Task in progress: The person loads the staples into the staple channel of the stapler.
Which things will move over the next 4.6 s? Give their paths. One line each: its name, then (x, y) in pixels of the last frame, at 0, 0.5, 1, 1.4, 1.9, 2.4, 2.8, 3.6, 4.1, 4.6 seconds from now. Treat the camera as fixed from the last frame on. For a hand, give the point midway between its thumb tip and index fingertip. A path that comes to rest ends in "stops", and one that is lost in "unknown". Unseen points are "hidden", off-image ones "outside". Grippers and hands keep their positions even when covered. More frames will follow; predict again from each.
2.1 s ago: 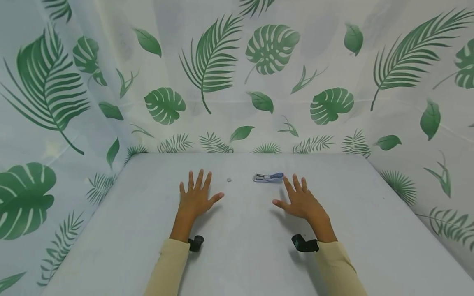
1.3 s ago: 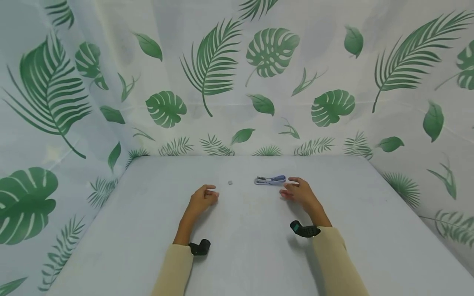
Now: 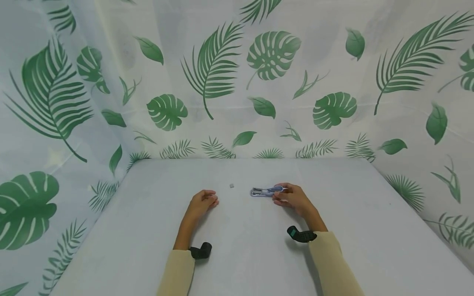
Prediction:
small strip of metal staples: (232, 186) (232, 186) (232, 186) (232, 186) (232, 186) (232, 186) (232, 186) hidden hidden (254, 194)
left hand: (224, 194) (224, 194) (225, 195) (226, 195) (229, 194) (231, 190) (234, 187) (241, 187) (248, 189) (262, 193)

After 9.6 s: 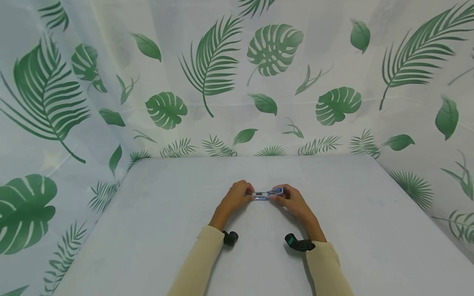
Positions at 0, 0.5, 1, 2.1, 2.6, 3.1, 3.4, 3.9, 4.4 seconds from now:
right hand: (280, 193) (280, 192) (275, 189) (270, 188) stops

